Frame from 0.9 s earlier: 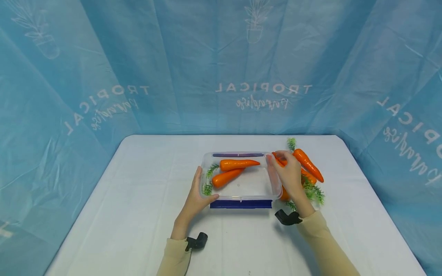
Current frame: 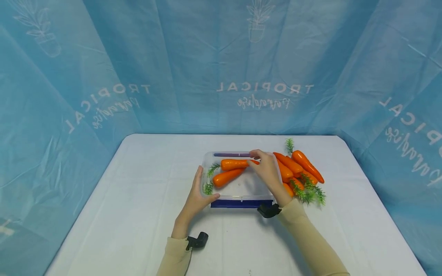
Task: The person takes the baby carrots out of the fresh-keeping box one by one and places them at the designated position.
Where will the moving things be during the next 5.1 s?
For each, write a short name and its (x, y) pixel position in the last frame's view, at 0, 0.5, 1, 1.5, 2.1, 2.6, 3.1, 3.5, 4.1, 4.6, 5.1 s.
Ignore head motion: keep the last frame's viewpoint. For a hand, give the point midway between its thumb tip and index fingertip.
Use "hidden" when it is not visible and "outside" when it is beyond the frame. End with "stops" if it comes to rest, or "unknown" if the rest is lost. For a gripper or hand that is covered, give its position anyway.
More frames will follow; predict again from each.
orange carrot with green leaves: (238, 164) (238, 164) (239, 164) (244, 169) (245, 172) (241, 168) (240, 165) (251, 162) (272, 158) (287, 156) (299, 154)
right hand: (243, 157) (241, 161) (240, 164) (240, 168) (240, 172) (237, 168) (237, 166) (248, 164) (268, 160) (283, 157) (295, 156)

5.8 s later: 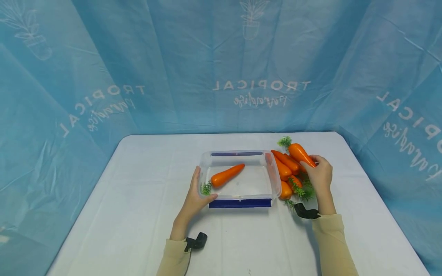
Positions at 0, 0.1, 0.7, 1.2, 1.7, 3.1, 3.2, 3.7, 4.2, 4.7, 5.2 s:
orange carrot with green leaves: (303, 156) (303, 156) (304, 159) (304, 159) (304, 160) (312, 171) stops
right hand: (299, 159) (300, 159) (301, 161) (302, 163) (305, 159) (250, 156) (247, 156) (232, 161) (223, 166) (219, 174) (220, 177)

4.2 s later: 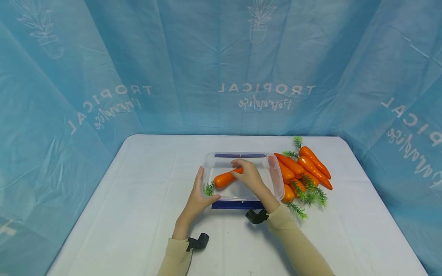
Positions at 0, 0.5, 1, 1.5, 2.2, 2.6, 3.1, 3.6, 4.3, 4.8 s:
orange carrot with green leaves: (229, 178) (228, 178) (228, 178) (232, 184) (233, 182) (240, 171) (258, 161) (288, 159) (303, 161) (305, 162)
right hand: (226, 167) (223, 175) (223, 178) (226, 184) (226, 182) (233, 171) (252, 161) (284, 159) (299, 161) (301, 162)

